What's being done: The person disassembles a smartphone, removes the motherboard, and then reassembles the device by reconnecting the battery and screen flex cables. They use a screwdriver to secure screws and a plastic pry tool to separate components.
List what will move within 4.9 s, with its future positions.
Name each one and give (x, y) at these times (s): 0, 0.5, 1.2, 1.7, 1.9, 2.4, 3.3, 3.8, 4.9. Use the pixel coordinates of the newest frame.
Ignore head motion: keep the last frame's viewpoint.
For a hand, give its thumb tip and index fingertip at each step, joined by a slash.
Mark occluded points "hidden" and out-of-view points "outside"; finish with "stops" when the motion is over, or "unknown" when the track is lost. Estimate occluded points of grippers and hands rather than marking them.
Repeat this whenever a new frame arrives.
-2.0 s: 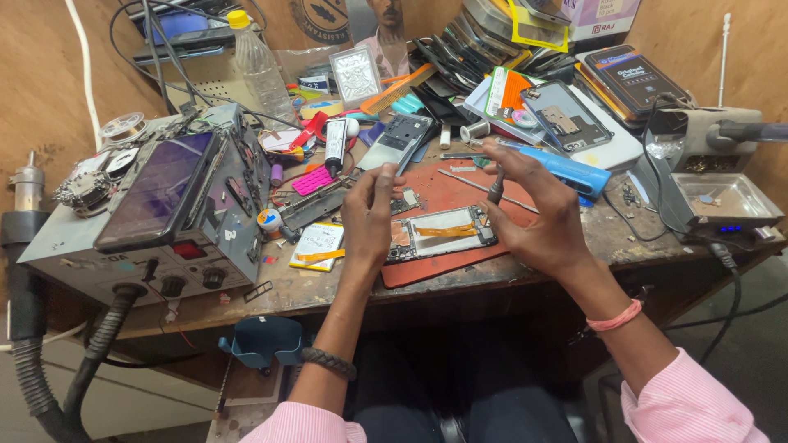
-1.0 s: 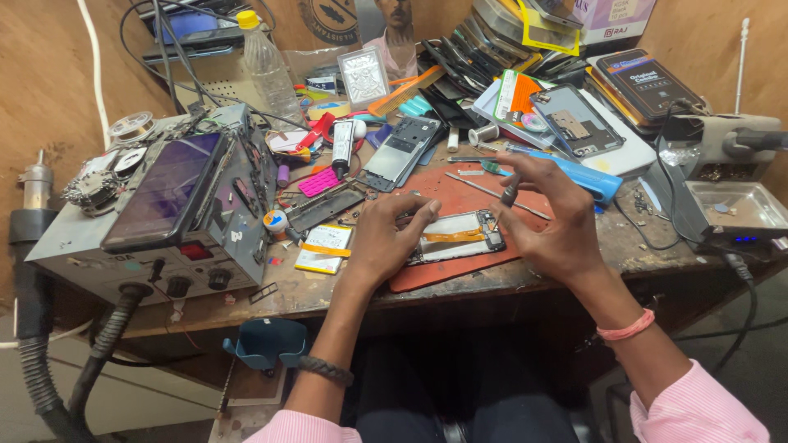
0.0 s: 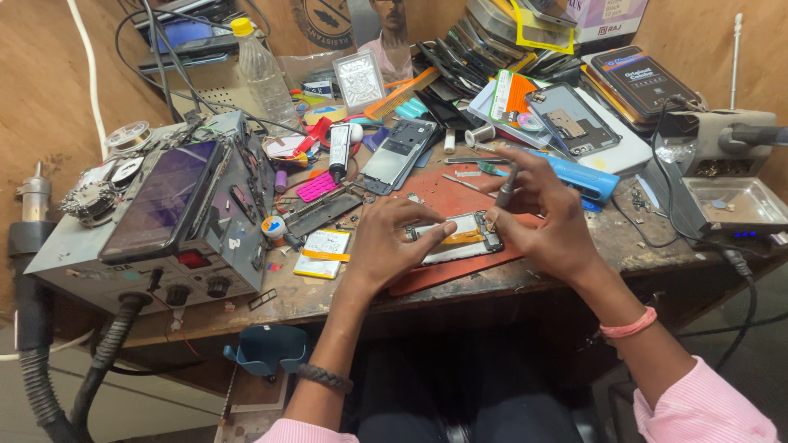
grey precision screwdriver: (506, 192) (541, 177) (541, 165) (537, 174) (541, 179) (520, 201) (513, 207) stops
small black phone cover bracket: (489, 231) (489, 231) (489, 231) (494, 229) (459, 198) (431, 204) stops
left hand: (452, 227)/(438, 226) (456, 228)/(453, 222) (481, 230)/(480, 223) (486, 209)/(477, 212) (443, 180)/(441, 180) (488, 249)/(470, 234) (489, 250)/(480, 229) stops
right hand: (492, 213)/(503, 147) (534, 192)/(551, 118) (536, 184)/(526, 143) (529, 185)/(516, 168) (520, 187)/(519, 179) (515, 211)/(516, 203) (498, 227)/(508, 214) stops

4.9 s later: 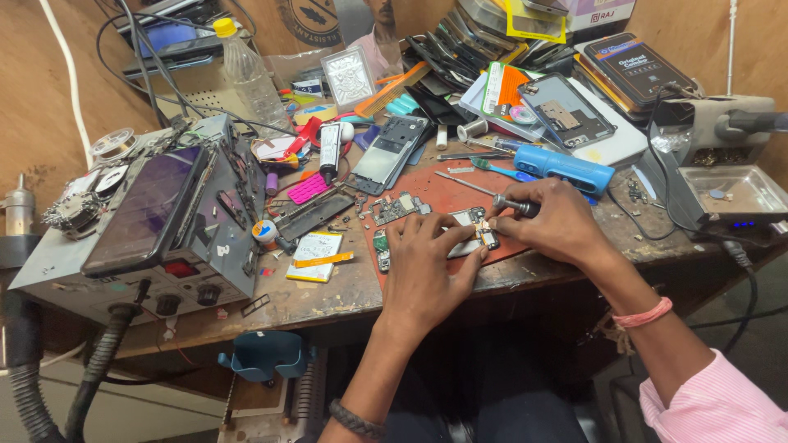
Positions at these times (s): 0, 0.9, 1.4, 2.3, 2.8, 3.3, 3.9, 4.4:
grey precision screwdriver: (510, 204) (506, 196) (510, 198) (511, 198) (509, 198) (506, 201) (543, 174) (544, 171)
left hand: (482, 253)/(470, 231) (485, 256)/(470, 227) (483, 254)/(485, 226) (486, 252)/(490, 221) (483, 251)/(471, 203) (480, 250)/(486, 219) (478, 251)/(472, 206) (479, 251)/(480, 218)
right hand: (495, 223)/(498, 212) (497, 221)/(503, 214) (499, 217)/(502, 209) (497, 221)/(501, 214) (497, 220)/(504, 213) (497, 220)/(503, 208) (530, 153)/(507, 168) (564, 130)/(524, 150)

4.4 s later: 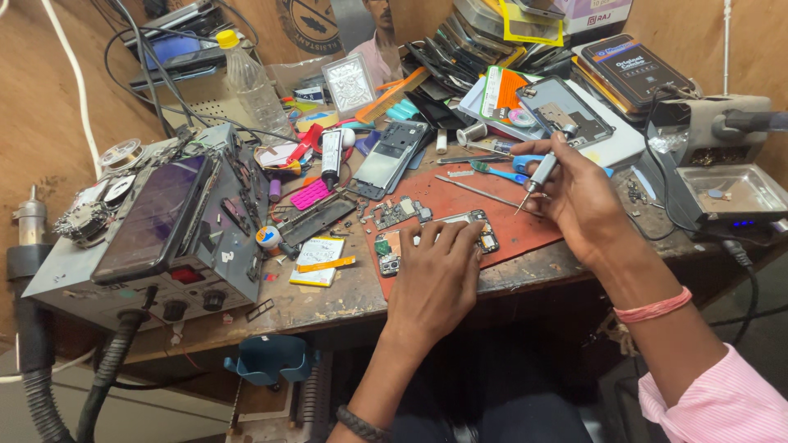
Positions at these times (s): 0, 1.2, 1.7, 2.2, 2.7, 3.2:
grey precision screwdriver: (540, 174) (424, 190) (425, 195) (467, 152) (488, 188) (487, 188)
small black phone cover bracket: (421, 210) (420, 212) (423, 214) (450, 198) (482, 228) (483, 235)
left hand: (477, 254)/(478, 222) (475, 266)/(475, 245) (477, 265)/(477, 245) (465, 259)/(466, 231) (461, 261)/(462, 238) (470, 260)/(473, 237)
right hand: (559, 133)/(520, 153) (432, 226)/(420, 192) (430, 225)/(424, 193) (460, 184)/(464, 188) (483, 218)/(492, 220) (477, 225)/(485, 213)

